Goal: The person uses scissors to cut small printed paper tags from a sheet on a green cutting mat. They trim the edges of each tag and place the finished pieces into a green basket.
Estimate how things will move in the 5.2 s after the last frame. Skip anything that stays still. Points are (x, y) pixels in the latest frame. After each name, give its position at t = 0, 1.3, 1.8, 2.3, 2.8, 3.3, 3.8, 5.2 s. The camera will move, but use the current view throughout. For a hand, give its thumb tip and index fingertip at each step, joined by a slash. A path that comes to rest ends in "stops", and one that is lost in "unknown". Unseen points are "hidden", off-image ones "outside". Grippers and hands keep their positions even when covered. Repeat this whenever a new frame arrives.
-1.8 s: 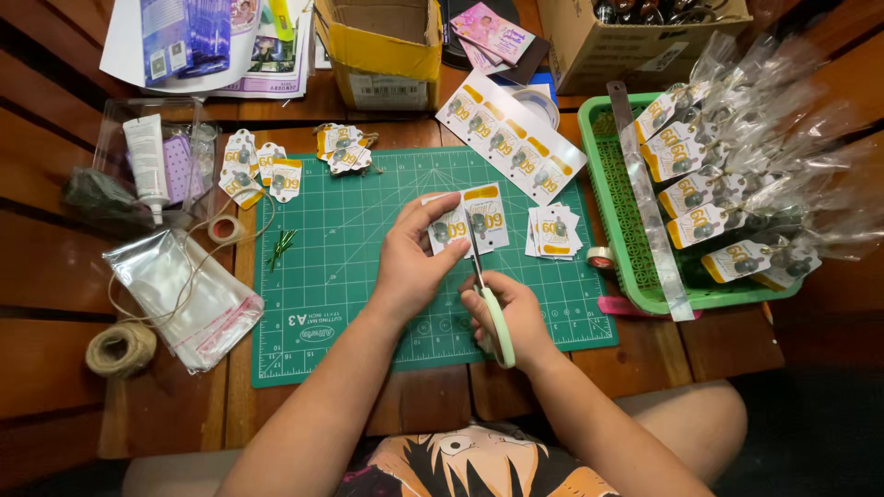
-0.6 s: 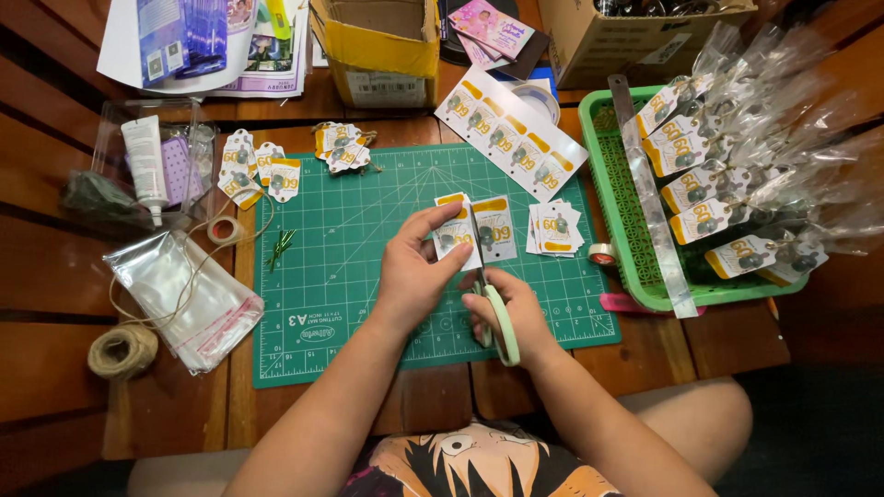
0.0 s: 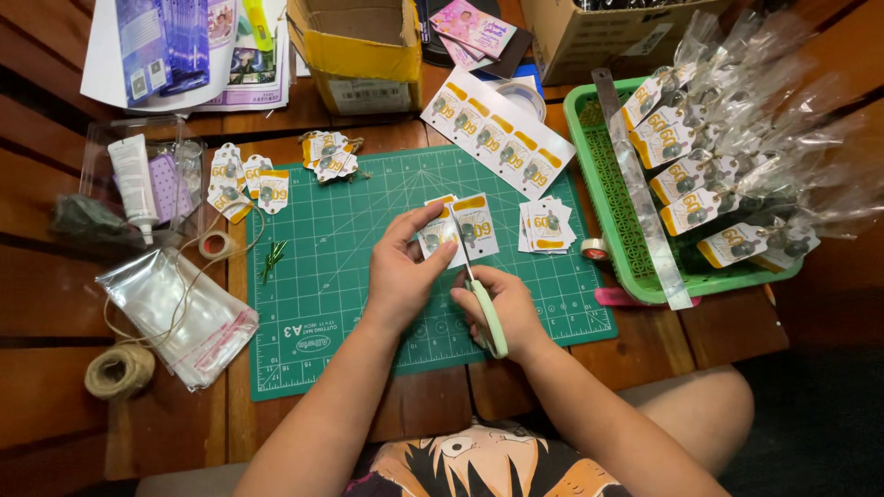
scissors with pale green handles: (477, 287) (548, 313) (541, 318) (543, 323) (541, 327) (542, 328) (572, 280) (528, 258)
printed sheet of tags: (497, 134) (497, 134) (497, 134) (497, 134) (498, 127) (509, 122) (439, 213) (377, 220)
white and gold paper tag: (439, 232) (460, 223) (466, 228) (492, 213) (536, 217) (536, 217) hidden hidden
white and gold paper tag: (475, 226) (466, 231) (472, 235) (495, 222) hidden hidden hidden hidden
left hand: (454, 243)/(439, 202) (473, 256)/(443, 182) (472, 256)/(450, 199) (491, 210)/(488, 173) (504, 132)/(538, 93) (496, 95)/(506, 96) (432, 196)/(445, 160) (358, 251)/(336, 242)
right hand: (453, 294)/(454, 292) (535, 312)/(521, 315) (524, 318)/(516, 320) (524, 323)/(516, 322) (522, 332)/(518, 326) (523, 334)/(519, 328) (540, 284)/(539, 264) (507, 259)/(510, 245)

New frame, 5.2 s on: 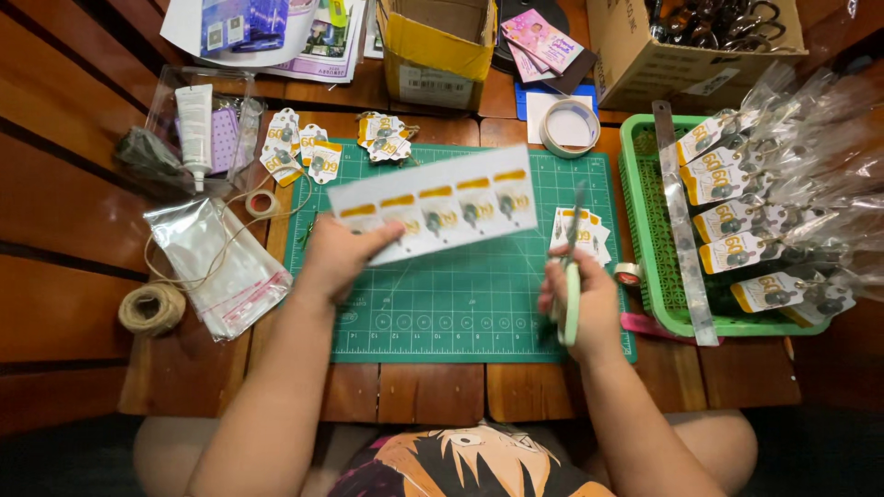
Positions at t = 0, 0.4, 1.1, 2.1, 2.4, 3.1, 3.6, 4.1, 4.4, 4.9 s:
scissors with pale green handles: (569, 269) (522, 308) (519, 303) (529, 297) (530, 295) (542, 288) (541, 286) (558, 310) (553, 284) (533, 263)
printed sheet of tags: (434, 206) (434, 199) (443, 206) (462, 220) (463, 219) (473, 230) (473, 230) (438, 211) (450, 221) (453, 231)
left hand: (408, 232)/(387, 221) (406, 215)/(386, 206) (410, 223)/(394, 211) (431, 235)/(416, 224) (432, 236)/(417, 226) (444, 247)/(430, 233) (447, 247)/(429, 234) (416, 226)/(392, 216) (429, 234)/(408, 221) (440, 243)/(421, 228)
right hand: (549, 267)/(553, 254) (503, 310)/(497, 303) (499, 303)/(493, 296) (509, 296)/(506, 298) (512, 292)/(507, 295) (519, 290)/(516, 291) (514, 290)/(515, 286) (551, 318)/(527, 309) (548, 290)/(523, 252) (516, 274)/(508, 247)

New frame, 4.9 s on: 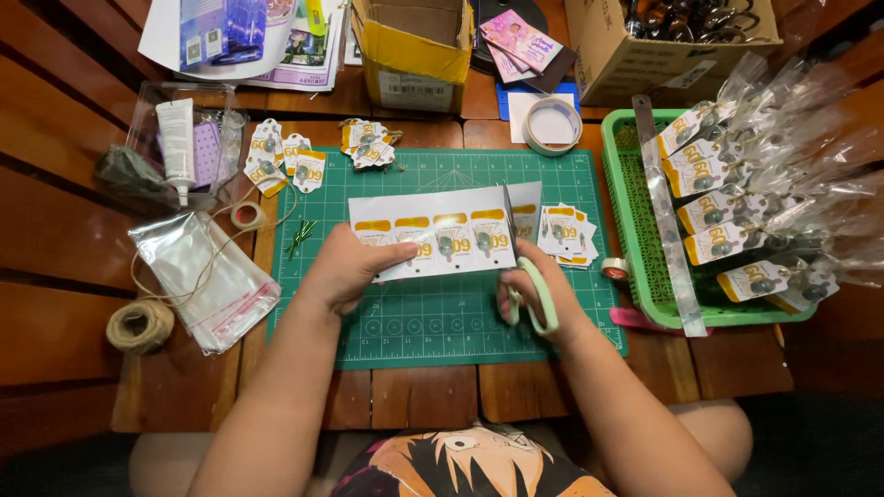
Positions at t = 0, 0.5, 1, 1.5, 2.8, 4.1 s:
scissors with pale green handles: (519, 262) (507, 258) (509, 268) (490, 283) (501, 283) (511, 278)
printed sheet of tags: (437, 235) (423, 230) (386, 192) (424, 185) (447, 205) (449, 205)
white and gold paper tag: (524, 215) (512, 212) (491, 223) (491, 223) hidden hidden
left hand: (425, 247)/(406, 233) (414, 243)/(396, 229) (384, 205)/(363, 199) (417, 206)/(394, 188) (441, 226)/(420, 203) (441, 227)/(422, 207)
right hand: (503, 274)/(495, 248) (492, 269)/(480, 257) (488, 272)/(481, 265) (469, 287)/(466, 281) (478, 288)/(477, 281) (503, 289)/(478, 278)

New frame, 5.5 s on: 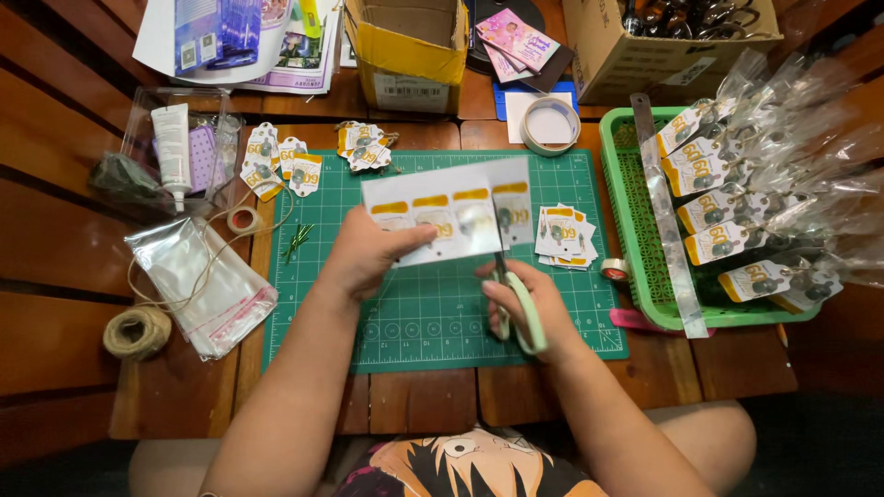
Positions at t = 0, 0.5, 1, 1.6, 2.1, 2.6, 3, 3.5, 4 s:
scissors with pale green handles: (507, 276) (519, 269) (505, 252) (495, 250) (492, 280) (481, 289) (484, 284) (485, 286) (495, 283)
printed sheet of tags: (439, 213) (425, 211) (435, 222) (431, 220) (399, 190) (420, 177) (436, 186) (439, 188) (455, 204)
white and gold paper tag: hidden (496, 199) (509, 205) (501, 207) (487, 234) stops
left hand: (440, 236)/(424, 213) (431, 230)/(412, 208) (443, 238)/(425, 218) (444, 236)/(422, 218) (415, 203)/(391, 192) (439, 195)/(411, 175) (450, 204)/(423, 185) (454, 206)/(430, 187) (471, 223)/(450, 203)
right hand: (484, 284)/(480, 275) (510, 289)/(490, 242) (487, 269)/(479, 234) (473, 255)/(467, 250) (470, 288)/(466, 279) (460, 296)/(459, 285) (462, 289)/(459, 279) (460, 290)/(461, 290) (469, 286)/(468, 281)

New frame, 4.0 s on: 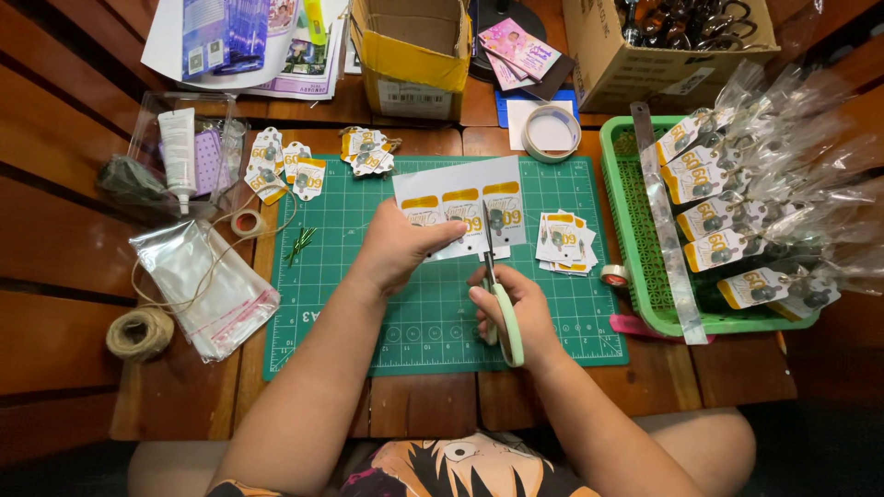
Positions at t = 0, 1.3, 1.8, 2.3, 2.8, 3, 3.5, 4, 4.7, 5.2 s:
scissors with pale green handles: (497, 287) (515, 300) (506, 281) (501, 260) (493, 253) (505, 262) (498, 290) (486, 287) (488, 290) (495, 287)
printed sheet of tags: (459, 208) (434, 193) (443, 213) (454, 231) (444, 224) (424, 217) (449, 176) (459, 183) (467, 188) (479, 203)
white and gold paper tag: hidden hidden (479, 206) (506, 214) (489, 236) stops
left hand: (474, 228)/(453, 208) (446, 209)/(421, 195) (467, 230)/(443, 211) (485, 248)/(464, 222) (466, 234)/(445, 210) (430, 225)/(388, 180) (450, 212)/(430, 145) (464, 220)/(441, 146) (470, 225)/(449, 148) (480, 239)/(463, 161)
right hand: (471, 290)/(470, 285) (500, 315)/(493, 310) (499, 292)/(485, 250) (481, 266)/(476, 252) (471, 261)/(469, 253) (489, 265)/(479, 263) (476, 297)/(473, 283) (465, 295)/(464, 281) (465, 293)/(464, 288) (470, 289)/(470, 284)

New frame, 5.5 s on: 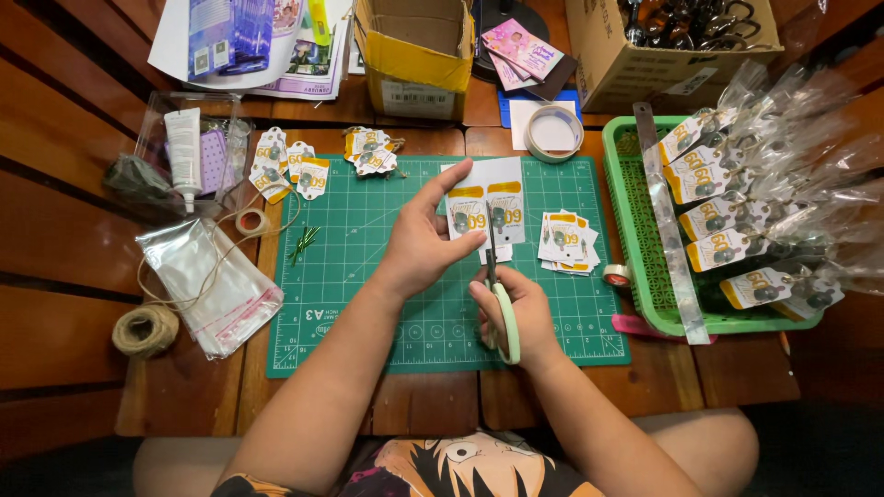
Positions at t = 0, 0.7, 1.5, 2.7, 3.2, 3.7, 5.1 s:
scissors with pale green handles: (496, 286) (506, 278) (499, 273) (501, 267) (509, 302) (587, 326) (593, 337)
printed sheet of tags: (483, 203) (460, 203) (476, 217) (474, 227) (425, 219) hidden hidden
white and gold paper tag: hidden hidden (501, 212) (511, 218) (493, 228) (493, 228) hidden
left hand: (485, 239)/(469, 159) (455, 223)/(447, 161) (479, 239)/(467, 176) (487, 247)/(478, 183) (442, 230)/(427, 185) (495, 200)/(481, 159) (580, 271)/(597, 194)
right hand: (473, 285)/(472, 288) (494, 293)/(480, 252) (484, 283)/(478, 253) (481, 273)/(480, 282) (499, 300)/(485, 309) (569, 327)/(560, 313) (575, 337)/(567, 324)

